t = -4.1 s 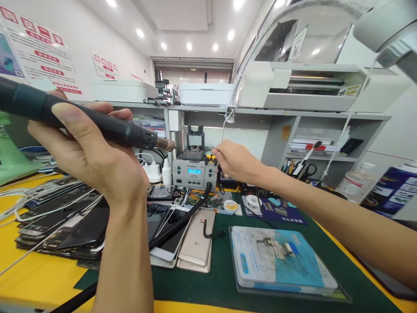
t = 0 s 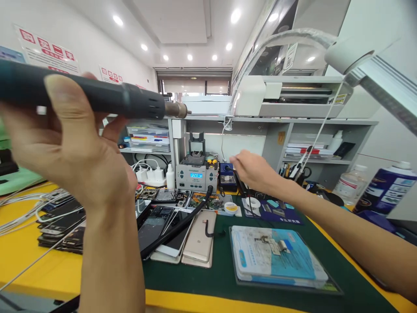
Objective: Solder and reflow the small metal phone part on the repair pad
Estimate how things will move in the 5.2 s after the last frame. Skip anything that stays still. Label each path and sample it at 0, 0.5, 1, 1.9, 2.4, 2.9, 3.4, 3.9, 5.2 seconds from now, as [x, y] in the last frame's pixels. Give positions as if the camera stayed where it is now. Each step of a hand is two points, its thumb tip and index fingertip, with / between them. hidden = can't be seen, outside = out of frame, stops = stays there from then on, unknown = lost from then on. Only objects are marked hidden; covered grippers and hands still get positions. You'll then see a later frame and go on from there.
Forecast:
black hot air gun: hidden [198, 125] [248, 153] [261, 167] [266, 171] [268, 172] [274, 176] [278, 179] hidden
metal tweezers: [238, 183] [297, 206] [290, 224] stops
right hand: [232, 160]/[236, 169] [309, 189]/[294, 200] [290, 226]/[282, 224] [286, 230]/[280, 228] [286, 229]/[280, 229] [287, 231]/[281, 229] [286, 230]/[280, 229] [286, 231]/[280, 229] [289, 230]/[283, 228]

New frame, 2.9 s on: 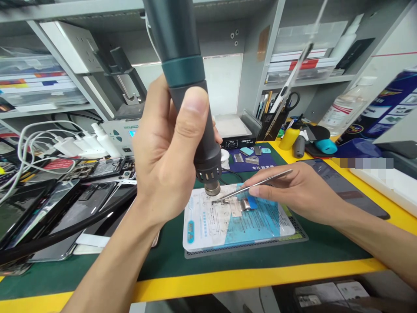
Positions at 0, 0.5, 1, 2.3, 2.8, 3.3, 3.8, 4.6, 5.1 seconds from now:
black hot air gun: [186, 84] [200, 91] [208, 97] hidden hidden hidden hidden [168, 121] [182, 123]
left hand: [206, 94]/[214, 73] [239, 103]/[234, 80] [246, 107]/[243, 80] unknown

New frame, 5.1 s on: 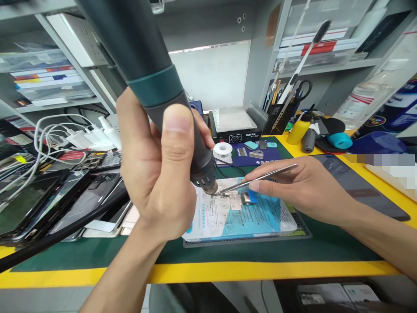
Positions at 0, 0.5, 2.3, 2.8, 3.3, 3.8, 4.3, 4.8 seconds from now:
black hot air gun: hidden [168, 99] hidden hidden [123, 144] [144, 124] [155, 124] [160, 121]

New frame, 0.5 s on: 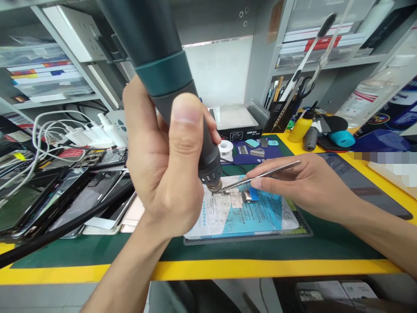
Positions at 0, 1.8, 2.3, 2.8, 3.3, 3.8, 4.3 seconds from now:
black hot air gun: hidden hidden hidden [122, 138] [143, 119] [155, 120] [161, 116]

